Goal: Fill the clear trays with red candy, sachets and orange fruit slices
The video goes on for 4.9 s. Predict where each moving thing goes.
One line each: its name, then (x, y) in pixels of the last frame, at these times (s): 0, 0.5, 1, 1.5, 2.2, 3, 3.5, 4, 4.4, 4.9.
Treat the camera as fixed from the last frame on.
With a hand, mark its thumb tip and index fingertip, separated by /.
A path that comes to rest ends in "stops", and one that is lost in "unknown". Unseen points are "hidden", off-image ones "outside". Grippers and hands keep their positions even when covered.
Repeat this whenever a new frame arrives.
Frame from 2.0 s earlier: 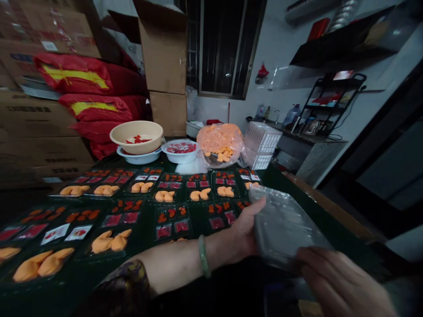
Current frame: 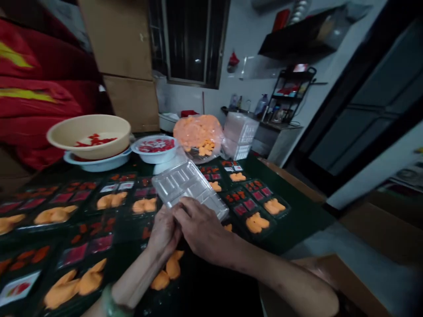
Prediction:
stack of clear plastic lids: (190, 189) (216, 195) (197, 202) (196, 203) (204, 190) (198, 193) (195, 183) (177, 187) (178, 188) (174, 191)
clear plastic lid: hidden (280, 152) (268, 198) stops
left hand: (186, 204)/(183, 201) (210, 190)/(206, 186) (190, 199)/(188, 193) (187, 193)/(192, 191) (178, 187)/(212, 194) (175, 188)/(200, 189) (182, 184)/(193, 182) (170, 184)/(172, 182) (170, 183)/(172, 183) (165, 187)/(168, 186)
right hand: (182, 231)/(174, 218) (284, 170)/(286, 158) (271, 195)/(273, 187) (258, 197)/(256, 189) (194, 203)/(203, 205) (188, 204)/(193, 208) (197, 180)/(197, 184) (244, 166)/(248, 167) (241, 167)/(241, 170) (243, 167)/(245, 170)

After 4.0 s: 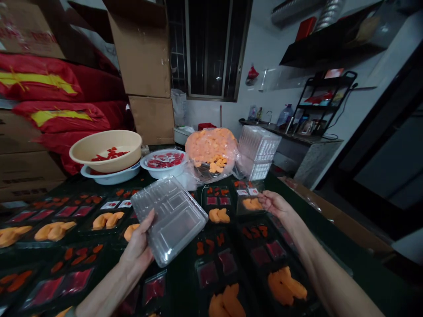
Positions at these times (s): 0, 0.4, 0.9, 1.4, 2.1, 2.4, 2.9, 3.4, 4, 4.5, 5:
stack of clear plastic lids: (169, 218) (172, 218) (167, 222) (172, 223) (180, 220) (183, 213) (159, 232) (149, 237) (120, 247) (117, 249) (123, 252)
left hand: (160, 214)/(165, 211) (162, 212)/(165, 211) (157, 217)/(161, 215) (159, 214)/(164, 212) (155, 208)/(173, 207) (151, 207)/(183, 202) (125, 229)/(169, 235) (122, 234)/(152, 241) (113, 248)/(118, 250) (107, 259)/(114, 250) (111, 255)/(118, 260)
right hand: (261, 194)/(266, 196) (257, 191)/(257, 195) (261, 191)/(263, 195) (234, 198)/(245, 189) (239, 202)/(241, 191) (220, 189)/(224, 187) (143, 247)/(163, 246) (139, 253)/(140, 263) (96, 281)/(94, 291) (114, 271)/(112, 276) (97, 309)/(110, 299)

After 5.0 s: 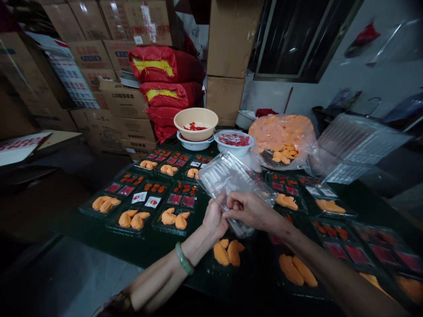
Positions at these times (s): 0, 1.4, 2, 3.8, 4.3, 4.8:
stack of clear plastic lids: (235, 190) (234, 194) (229, 190) (219, 192) (221, 196) (228, 201)
clear plastic lid: hidden hidden hidden (294, 246) (289, 263) (293, 262)
left hand: (226, 189)/(229, 194) (223, 191)/(229, 198) (209, 188)/(219, 192) (210, 197)/(210, 192) (212, 201)/(213, 194) (219, 204)/(222, 198)
right hand: (224, 214)/(231, 212) (222, 208)/(225, 212) (219, 198)/(218, 202) (279, 242)/(288, 227) (264, 258)/(283, 233) (266, 247)/(287, 233)

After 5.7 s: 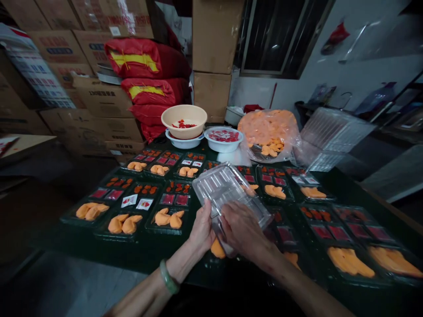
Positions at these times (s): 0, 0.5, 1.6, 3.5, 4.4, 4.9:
stack of clear plastic lids: (230, 203) (223, 208) (223, 201) (228, 193) (219, 192) (217, 197)
left hand: (209, 198)/(221, 200) (218, 203)/(217, 212) (200, 193)/(213, 200) (221, 201)/(217, 203) (215, 189)/(210, 184) (211, 193)/(208, 188)
right hand: (224, 219)/(222, 220) (209, 233)/(217, 233) (210, 220)/(207, 219) (204, 235)/(204, 208) (285, 177)/(284, 180) (266, 177)/(271, 169)

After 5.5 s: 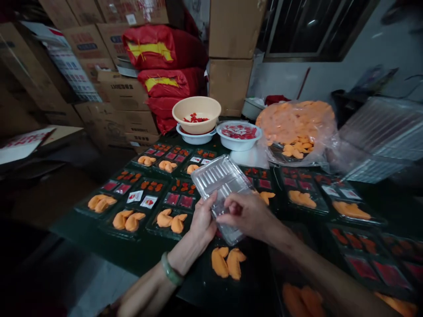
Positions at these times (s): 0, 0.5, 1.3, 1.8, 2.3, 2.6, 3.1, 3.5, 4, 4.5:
stack of clear plastic lids: (226, 195) (222, 204) (220, 216) (220, 216) (219, 213) (214, 200) (197, 194) (192, 193) (196, 195) (199, 197)
left hand: (219, 193)/(218, 194) (206, 197)/(216, 200) (197, 202)/(215, 223) (196, 201)/(213, 219) (197, 205)/(207, 207) (201, 207)/(202, 208) (193, 193)/(189, 188) (186, 192)/(182, 187) (189, 194)/(185, 188) (190, 195)/(189, 189)
right hand: (229, 208)/(235, 204) (216, 217)/(220, 222) (196, 229)/(204, 241) (201, 228)/(206, 237) (204, 219)/(207, 224) (191, 241)/(194, 214) (271, 179)/(272, 177) (272, 185)/(274, 184) (243, 183)/(252, 173) (256, 177)/(259, 171)

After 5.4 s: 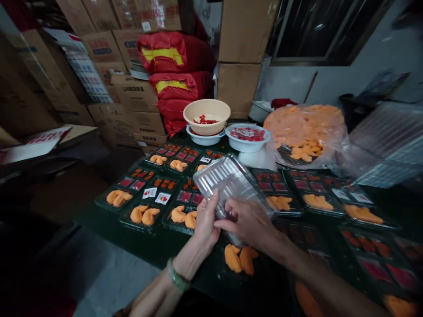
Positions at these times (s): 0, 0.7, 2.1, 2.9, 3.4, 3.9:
stack of clear plastic lids: (231, 194) (220, 204) (207, 197) (203, 209) (206, 204) (198, 210)
left hand: (219, 191)/(221, 193) (199, 198)/(205, 207) (172, 198)/(189, 201) (173, 201)/(192, 201) (178, 202)/(191, 204) unknown
right hand: (226, 213)/(236, 211) (198, 232)/(205, 238) (190, 224)/(188, 222) (189, 218)/(189, 224) (194, 216)/(193, 218) (171, 256)/(171, 230)

